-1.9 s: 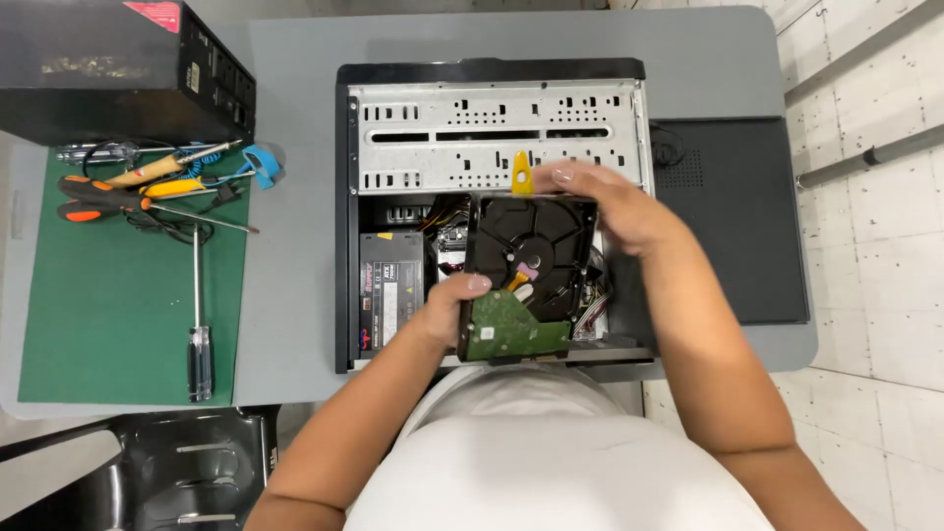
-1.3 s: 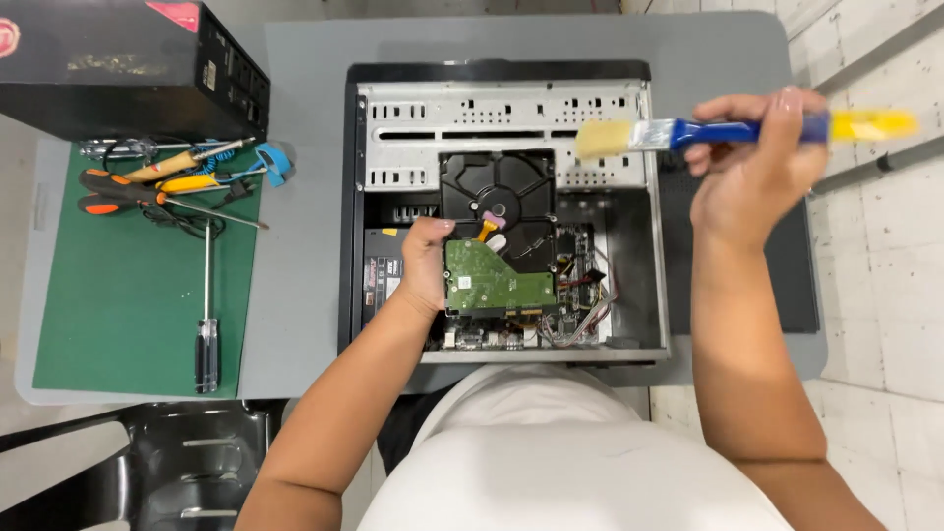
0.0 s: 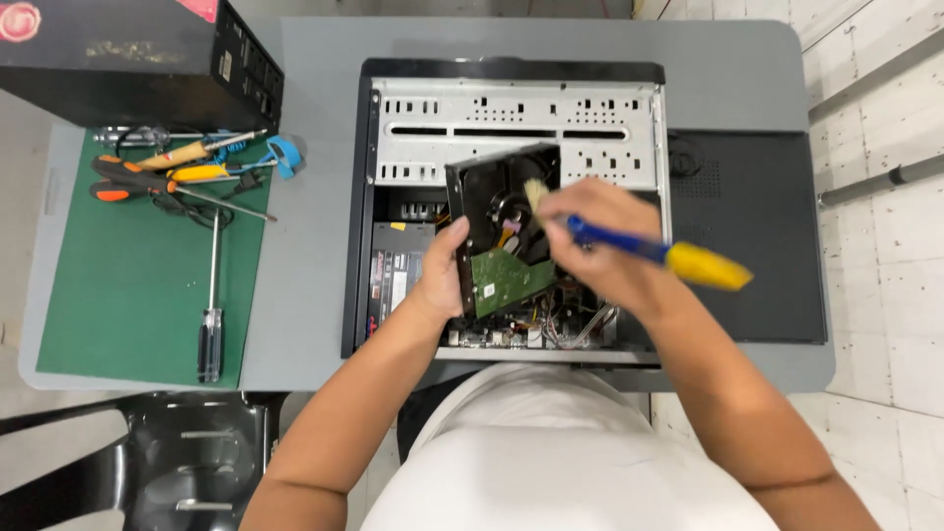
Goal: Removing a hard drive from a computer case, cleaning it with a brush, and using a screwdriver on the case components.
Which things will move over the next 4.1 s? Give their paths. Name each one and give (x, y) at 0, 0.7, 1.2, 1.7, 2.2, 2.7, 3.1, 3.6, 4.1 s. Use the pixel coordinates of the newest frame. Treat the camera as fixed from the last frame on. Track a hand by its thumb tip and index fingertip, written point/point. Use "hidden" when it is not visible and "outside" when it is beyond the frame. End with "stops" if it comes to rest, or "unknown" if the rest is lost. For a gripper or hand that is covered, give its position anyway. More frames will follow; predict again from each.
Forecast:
hard drive: (504, 232) (516, 252) (515, 248) (522, 250) (523, 228) (534, 204) (530, 196) (528, 196) (543, 205)
blue and yellow paintbrush: (634, 243) (625, 286) (640, 229) (606, 262) (659, 207) (589, 185) (592, 159) (614, 181) (599, 235)
left hand: (477, 213)/(518, 208) (482, 224)/(519, 228) (480, 201)/(521, 202) (482, 209)/(530, 205) (482, 193)/(539, 178) (476, 160)/(544, 152) (468, 152)/(537, 138) (469, 150)/(535, 154) (472, 161)/(542, 169)
right hand: (547, 226)/(538, 218) (540, 259)/(526, 239) (579, 194)/(563, 181) (510, 230)/(490, 219) (546, 186)/(532, 177) (529, 172)/(512, 156) (561, 157)/(534, 140) (562, 124)/(544, 123) (517, 217)/(503, 212)

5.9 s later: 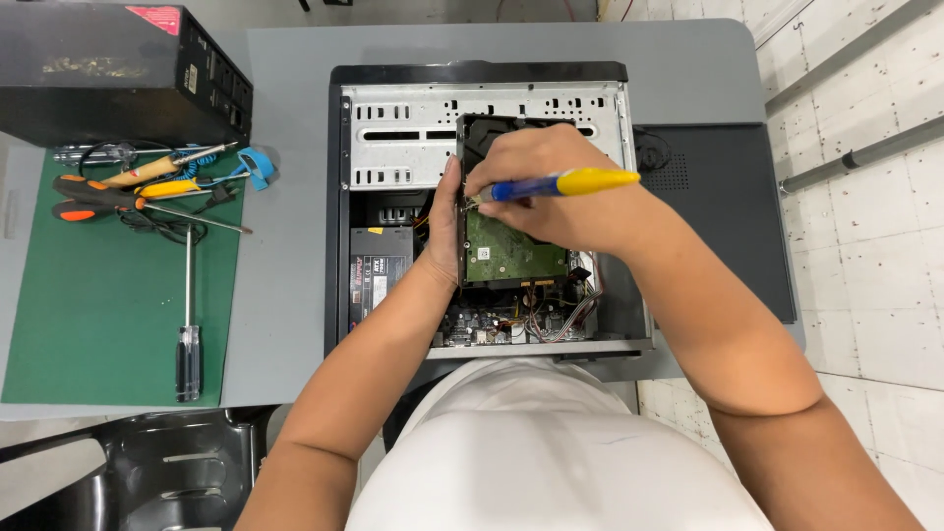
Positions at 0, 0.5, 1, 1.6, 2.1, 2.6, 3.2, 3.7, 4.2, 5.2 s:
hard drive: (515, 204) (513, 204) (488, 188) (481, 188) (501, 206) (514, 215) (502, 210) (494, 202) (500, 184) (527, 186)
blue and yellow paintbrush: (543, 186) (560, 143) (584, 154) (602, 197) (638, 163) (652, 158) (618, 205) (606, 254) (635, 220) (737, 168)
left hand: (457, 162)/(509, 175) (452, 164)/(498, 152) (425, 147)/(489, 137) (429, 150)/(494, 135) (459, 165)/(518, 167) (479, 185)/(526, 192) (467, 173)/(515, 181) (442, 155)/(509, 157) (490, 166)/(486, 165) (522, 210)/(514, 162)
right hand: (484, 201)/(469, 194) (478, 149)/(478, 147) (520, 191)/(521, 194) (524, 181)/(519, 172) (552, 139)/(547, 132) (562, 131)/(559, 124) (547, 169)/(540, 159) (516, 233)/(506, 222) (516, 188)/(537, 162) (570, 158)/(578, 146)

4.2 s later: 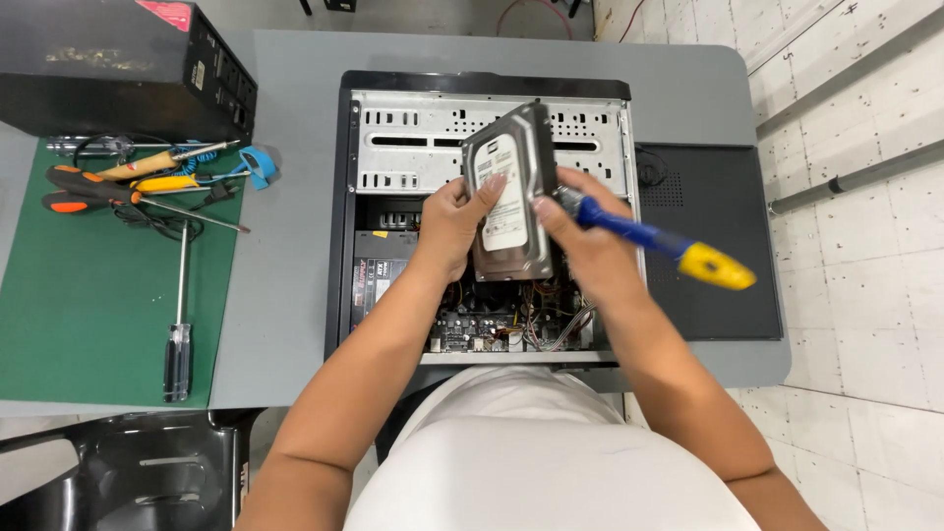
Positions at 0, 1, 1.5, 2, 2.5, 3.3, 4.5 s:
hard drive: (509, 195) (536, 198) (522, 211) (486, 200) (486, 210) (488, 182) (442, 206)
blue and yellow paintbrush: (642, 235) (745, 189) (746, 186) (697, 223) (672, 220) (728, 283) (583, 360)
left hand: (499, 177)/(493, 175) (530, 221)/(526, 174) (537, 217)/(514, 213) (456, 150)/(495, 149) (442, 159)/(498, 160) (412, 158)/(461, 138) (377, 169)/(456, 150)
right hand: (528, 199)/(547, 175) (583, 173)/(592, 161) (591, 158)/(599, 147) (563, 259)/(560, 251) (567, 250)/(565, 239) (596, 225)/(602, 216) (495, 293)/(500, 285)

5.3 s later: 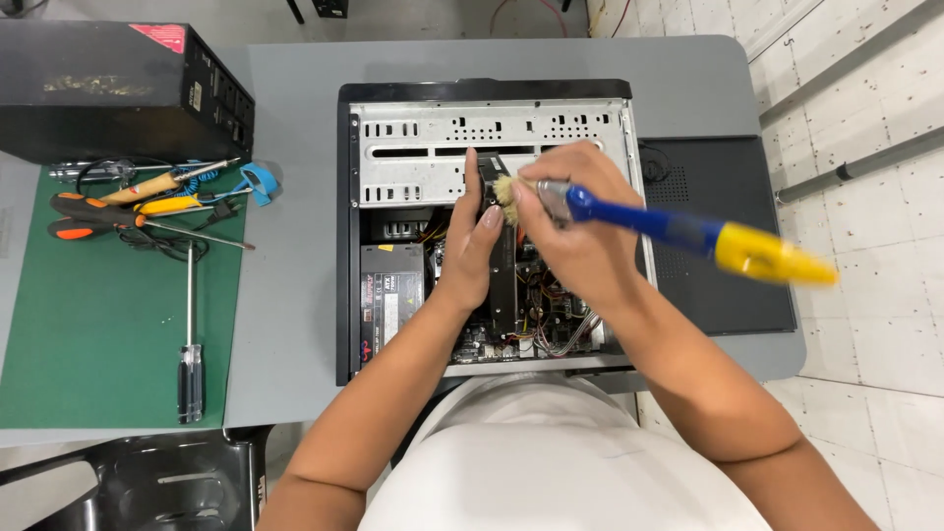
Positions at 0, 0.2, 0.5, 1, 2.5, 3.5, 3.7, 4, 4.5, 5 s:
hard drive: (501, 248) (486, 230) (474, 231) (474, 227) (448, 213) (478, 231) (497, 258) (509, 253) (509, 260) (538, 262)
blue and yellow paintbrush: (656, 224) (573, 345) (599, 322) (624, 300) (603, 333) (593, 403) (637, 286) (545, 405) (635, 226) (653, 290)
left hand: (499, 204)/(471, 146) (478, 198)/(447, 141) (459, 186)/(436, 133) (393, 184)/(488, 149) (375, 199)/(455, 158) (402, 192)/(499, 162) (418, 189)/(515, 159) (453, 206)/(524, 173) (445, 212)/(527, 154) (557, 244)/(488, 157)
right hand: (520, 190)/(523, 181) (505, 263)/(498, 256) (498, 294)/(498, 294) (499, 274)/(492, 262) (527, 254)/(523, 244) (473, 329)/(474, 325) (534, 226)/(532, 219) (459, 297)/(457, 293) (569, 186)/(567, 177) (563, 220)/(555, 188)

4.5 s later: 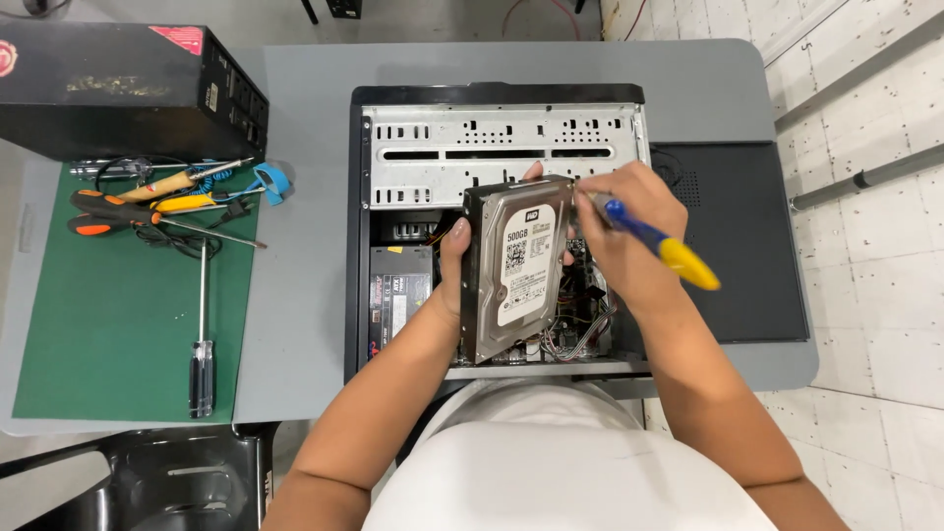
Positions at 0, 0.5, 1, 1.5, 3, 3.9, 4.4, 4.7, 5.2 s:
hard drive: (518, 265) (547, 268) (582, 243) (551, 249) (550, 248) (532, 237) (548, 247) stops
blue and yellow paintbrush: (645, 233) (662, 299) (791, 235) (765, 287) (696, 275) (637, 292) (716, 273) (616, 311) (648, 304)
left hand: (455, 218)/(537, 160) (565, 250)/(497, 162) (507, 206)/(530, 190) (477, 224)/(497, 214) (485, 211)/(500, 201) (469, 211)/(482, 196) (482, 211)/(494, 197) stops
right hand: (579, 193)/(577, 184) (572, 227)/(564, 194) (641, 184)/(652, 175) (688, 179)/(660, 150) (640, 236)/(632, 271) (610, 266)/(607, 293) (676, 221)/(652, 237) (592, 287)/(595, 304) (621, 276)/(608, 277)

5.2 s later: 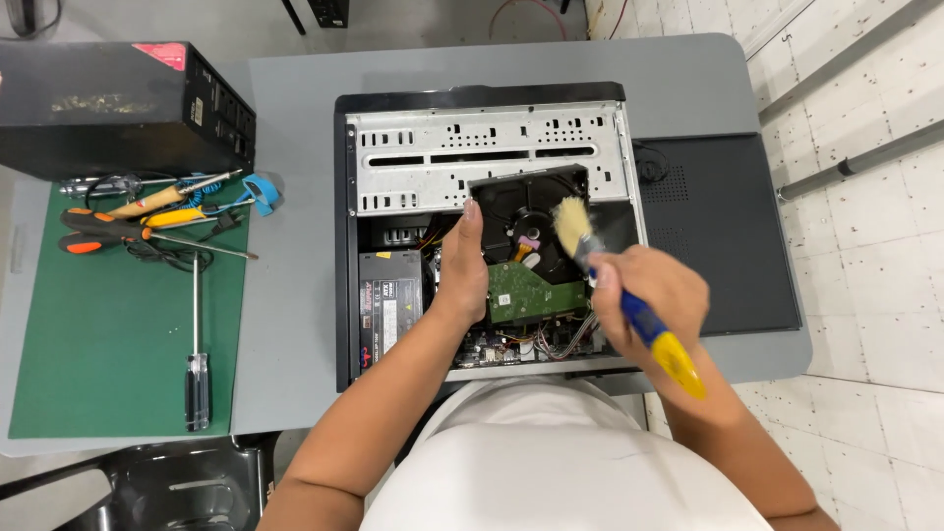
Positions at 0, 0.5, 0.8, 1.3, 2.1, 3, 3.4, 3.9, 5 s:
hard drive: (531, 245) (544, 256) (537, 255) (543, 253) (550, 262) (542, 257) (546, 264) (543, 260) (529, 246)
blue and yellow paintbrush: (630, 301) (671, 275) (601, 313) (547, 363) (574, 318) (559, 355) (565, 344) (601, 312) (578, 316)
left hand: (467, 214)/(477, 202) (480, 217)/(490, 207) (482, 219)/(494, 209) (486, 221)/(509, 253) (504, 228)/(525, 243) (499, 225)/(518, 229) (501, 221)/(531, 224) (495, 225)/(517, 222) (479, 224)/(494, 215)
right hand: (602, 274)/(590, 275) (620, 234)/(597, 236) (554, 241)/(561, 208) (509, 309)/(499, 277) (530, 286)/(521, 274) (534, 274)/(526, 255) (521, 251)/(515, 235) (572, 224)/(567, 214) (560, 246)/(560, 244)

